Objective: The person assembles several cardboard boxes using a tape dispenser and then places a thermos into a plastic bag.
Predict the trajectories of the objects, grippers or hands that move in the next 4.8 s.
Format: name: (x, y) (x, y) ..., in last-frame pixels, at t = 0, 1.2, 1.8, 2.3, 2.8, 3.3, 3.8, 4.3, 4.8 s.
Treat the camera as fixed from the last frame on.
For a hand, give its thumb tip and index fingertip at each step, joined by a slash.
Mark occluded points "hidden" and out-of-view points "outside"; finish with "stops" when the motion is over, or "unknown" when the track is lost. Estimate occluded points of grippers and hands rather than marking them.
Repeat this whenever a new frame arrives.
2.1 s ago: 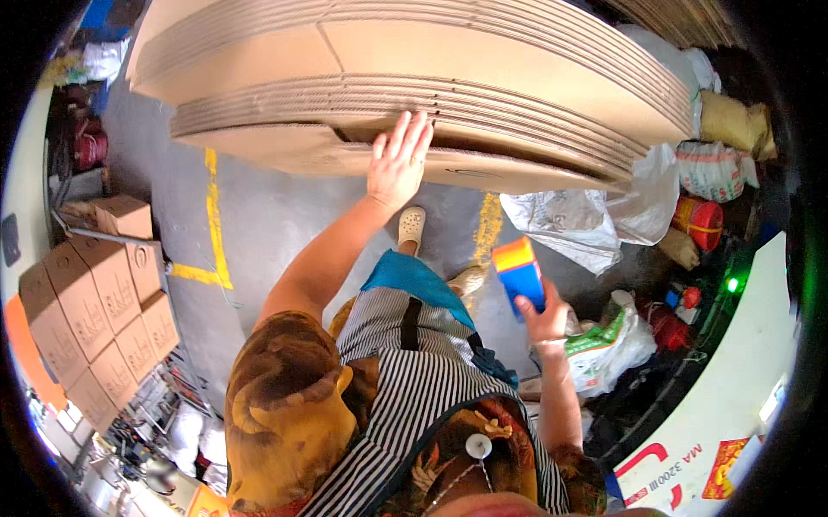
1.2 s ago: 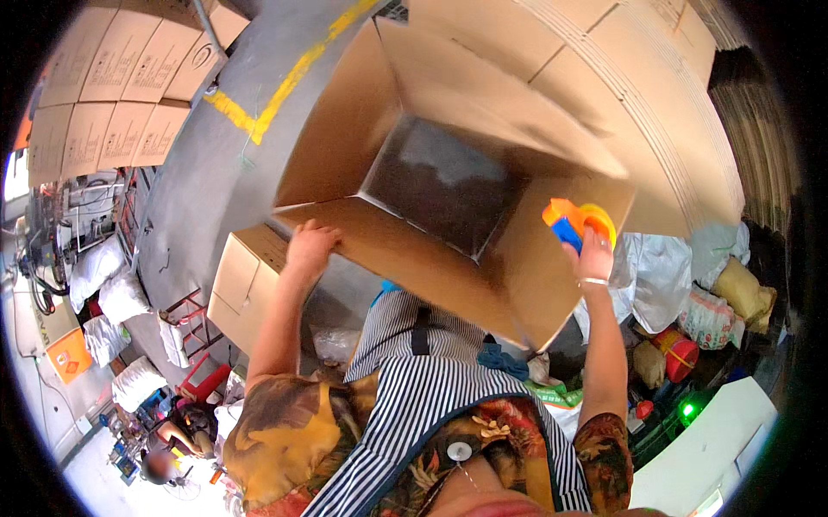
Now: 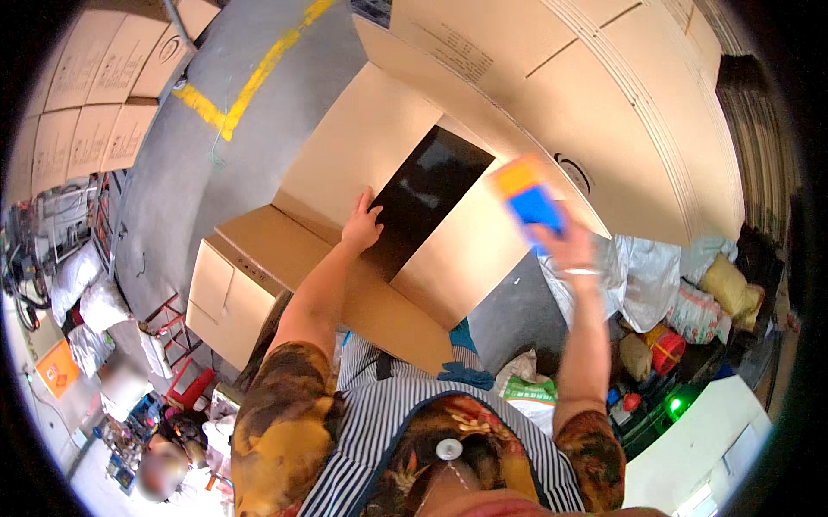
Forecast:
blue and orange tape dispenser: (528, 200) (438, 224) (446, 231) (431, 222) (377, 179) (375, 179) (536, 308) (511, 307) (493, 267)
large cardboard box: (414, 213) (403, 195) (403, 194) (391, 189) (392, 184) (407, 184) (414, 207) (417, 216) (314, 216)
left hand: (380, 225)/(380, 208) (391, 187)/(387, 165) (421, 196)/(426, 206) (403, 191)/(402, 192) (301, 114)/(296, 113) (309, 125)/(290, 114) (337, 119)/(320, 125) (331, 116)/(310, 122) (135, 263)/(152, 257)
right hand: (532, 224)/(546, 200) (441, 238)/(445, 223) (450, 248)/(454, 229) (434, 241)/(449, 228) (376, 193)/(398, 186) (372, 191)/(395, 187) (540, 328)/(549, 311) (508, 283)/(515, 287) (480, 250)/(488, 233)

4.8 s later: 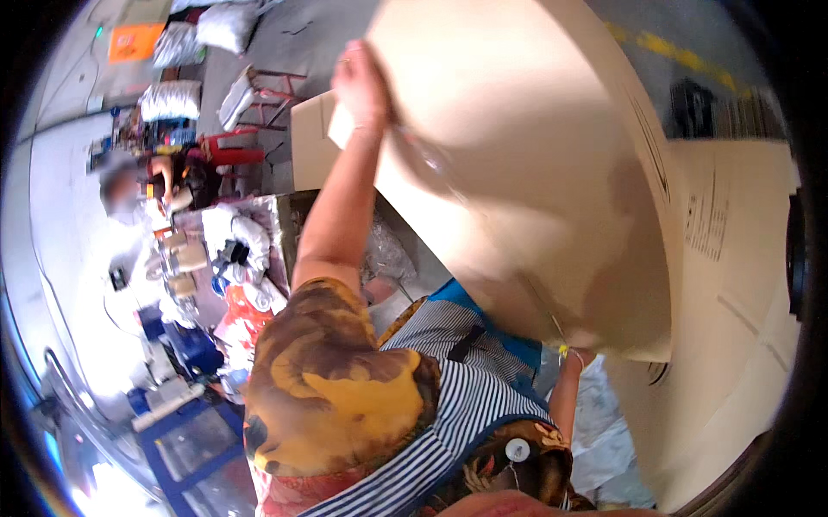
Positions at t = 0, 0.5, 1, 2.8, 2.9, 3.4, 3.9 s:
blue and orange tape dispenser: (564, 349) (528, 233) (629, 318) (684, 439) (704, 408) (658, 370) (551, 453)
large cardboard box: (517, 181) (299, 95) (326, 75) (354, 93) stops
large cardboard box: hidden (695, 293) (695, 293) (715, 324) (714, 325) (635, 273) (626, 270)
left hand: (353, 45)/(370, 57) (313, 259)/(297, 257) (443, 137)/(418, 110) (704, 348)/(705, 351) (702, 352)/(701, 355) (555, 202)/(574, 190) (564, 92)/(579, 81)
right hand: (571, 329)/(586, 325) (521, 240)/(540, 243) (625, 311)/(627, 324) (671, 448)/(675, 446) (689, 421)/(694, 422) (640, 369)/(654, 382) (547, 446)/(542, 453)

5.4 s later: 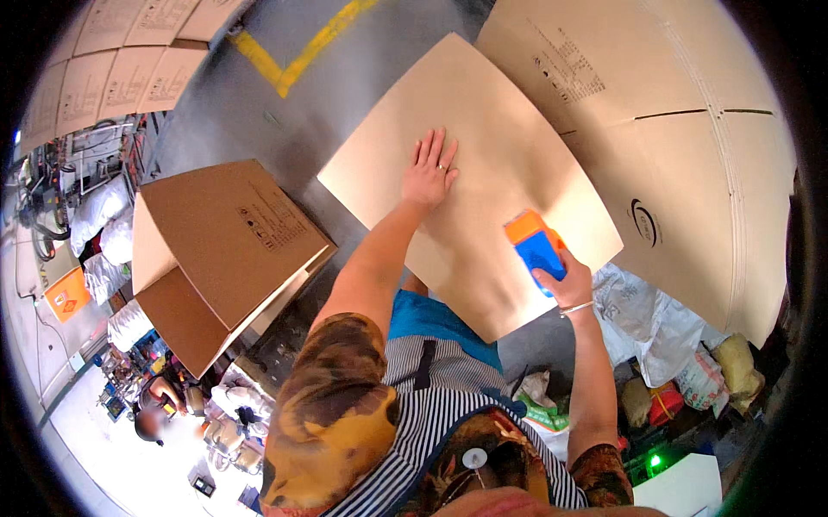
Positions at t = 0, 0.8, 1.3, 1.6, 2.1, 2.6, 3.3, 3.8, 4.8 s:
blue and orange tape dispenser: (536, 248) (503, 241) (506, 242) (483, 218) (462, 193) (579, 345) (542, 334) (565, 395) (318, 360)
large cardboard box: (472, 187) (469, 197) (470, 192) (471, 194) (478, 187) (476, 213) (473, 214) (539, 237) (478, 389)
left hand: (456, 172)/(454, 141) (481, 201)/(487, 210) (491, 209)/(493, 210) (395, 107)/(391, 109) (373, 92)/(354, 83) (412, 111)/(394, 99) (375, 104)/(379, 92) (443, 123)/(439, 114) (616, 392)/(626, 366)
right hand: (536, 268)/(548, 255) (505, 265)/(513, 246) (506, 266)/(515, 251) (481, 236)/(496, 222) (458, 207)/(478, 199) (573, 357)/(585, 342) (549, 308)/(553, 313) (580, 375)/(582, 376) (343, 356)/(324, 347)

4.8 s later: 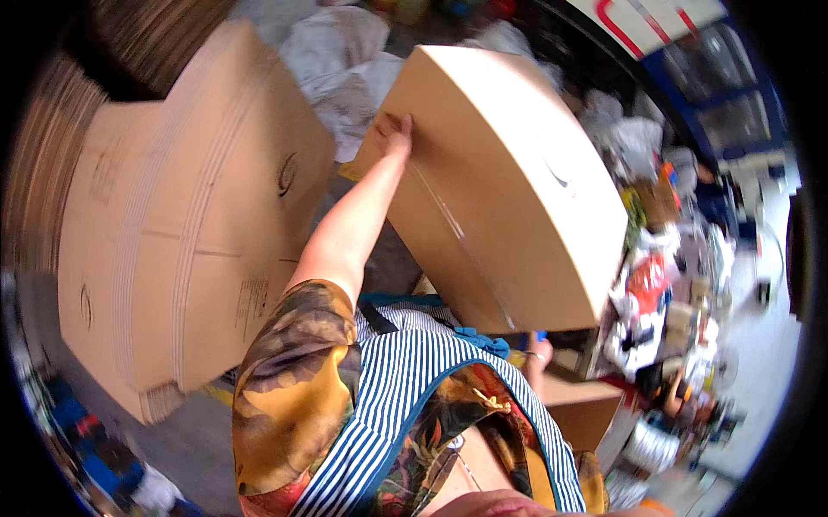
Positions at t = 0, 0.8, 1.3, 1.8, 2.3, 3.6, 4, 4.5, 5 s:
blue and orange tape dispenser: (538, 337) (453, 358) (405, 316) (250, 332) (299, 376) (232, 394) (315, 400) (308, 440) (306, 437)
large cardboard box: (498, 194) (478, 258) stops
large cardboard box: (265, 213) (265, 213) (281, 225) (284, 309) (309, 387) (307, 410) (316, 426) (303, 409) (306, 414)
left hand: (402, 121)/(381, 122) (208, 235)/(187, 222) (233, 240)/(236, 243) (290, 392)/(295, 383) (301, 503)/(285, 505) (319, 448)/(299, 446) (319, 502)/(304, 499) (280, 441)/(264, 443) (284, 444)/(269, 445)
right hand: (524, 324)/(529, 336) (448, 363)/(460, 367) (401, 328)/(419, 319) (276, 346)/(262, 321) (314, 387)/(304, 371) (248, 407)/(241, 388) (329, 409)/(320, 393) (317, 443)/(309, 430) (315, 444)/(310, 431)

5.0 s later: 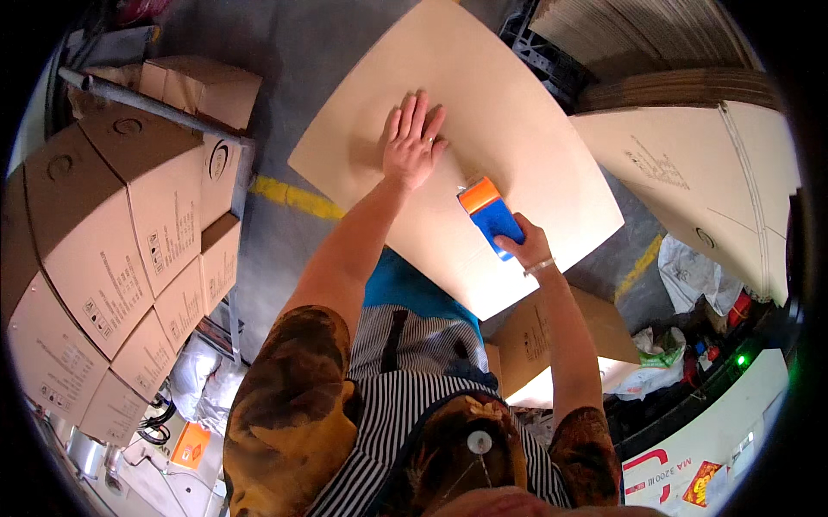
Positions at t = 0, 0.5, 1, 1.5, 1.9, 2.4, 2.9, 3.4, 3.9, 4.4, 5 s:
blue and orange tape dispenser: (490, 216) (498, 226) (483, 206) (468, 191) (563, 314) (538, 286) (517, 379) (485, 463) (533, 406) (550, 388) (607, 385)
large cardboard box: (455, 162) (454, 160) (465, 160) (466, 158) (457, 178) (452, 174) (544, 288) (593, 417) (600, 411) stops
large cardboard box: hidden hidden hidden hidden hidden hidden hidden (677, 177) (677, 177) (677, 177) (689, 206)
left hand: (444, 142)/(442, 110) (478, 185)/(481, 190) (352, 68)/(349, 70) (372, 56)/(344, 45) (377, 69)/(341, 60) (366, 58)/(329, 54) (467, 140)/(469, 137) (682, 411)/(674, 398) (599, 440)/(600, 420) (731, 224)/(750, 215) (727, 227)/(737, 212)
right hand: (495, 246)/(504, 226) (500, 253)/(508, 225) (483, 229)/(500, 204) (469, 212)/(489, 192) (560, 336)/(574, 313) (546, 266)/(548, 265) (567, 460)/(569, 459) (494, 467)/(492, 460) (529, 412)/(523, 405) (545, 395)/(533, 397) (602, 394)/(592, 394)

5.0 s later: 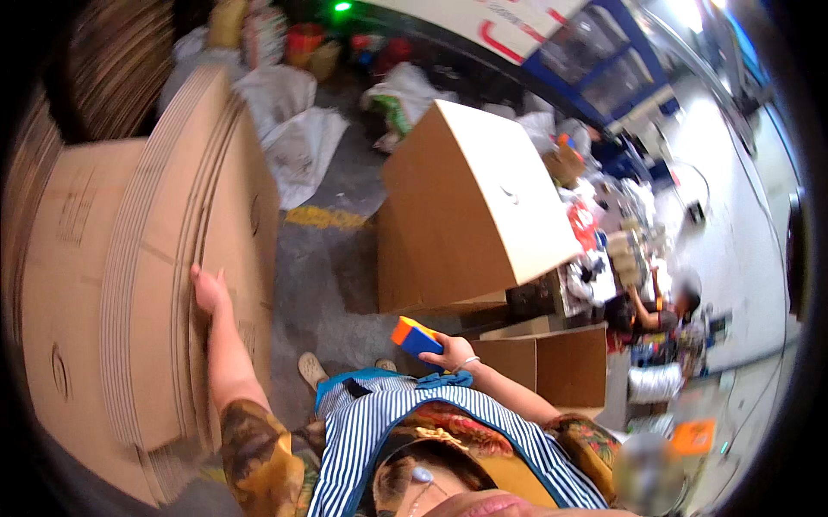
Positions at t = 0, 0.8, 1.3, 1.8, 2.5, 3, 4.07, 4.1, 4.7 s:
blue and orange tape dispenser: (417, 339) (415, 379) (309, 426) (317, 418) (356, 460) (343, 462) (356, 471) (356, 471) (353, 481)
large cardboard box: (239, 258) (289, 342) (298, 454) (318, 476) (336, 450) (352, 478) (330, 457) stops
left hand: (217, 271)/(197, 267) (303, 399)/(306, 386) outside outside (361, 498)/(332, 499) outside (336, 485)/(338, 478) (336, 484)/(338, 477) (322, 498)/(323, 497)
right hand: (422, 356)/(433, 341) (436, 401)/(435, 373) (330, 433)/(316, 424) (329, 425)/(323, 417) (367, 467)/(360, 452) (357, 461)/(341, 447) (368, 473)/(355, 463) (368, 473)/(355, 463) (365, 484)/(350, 472)

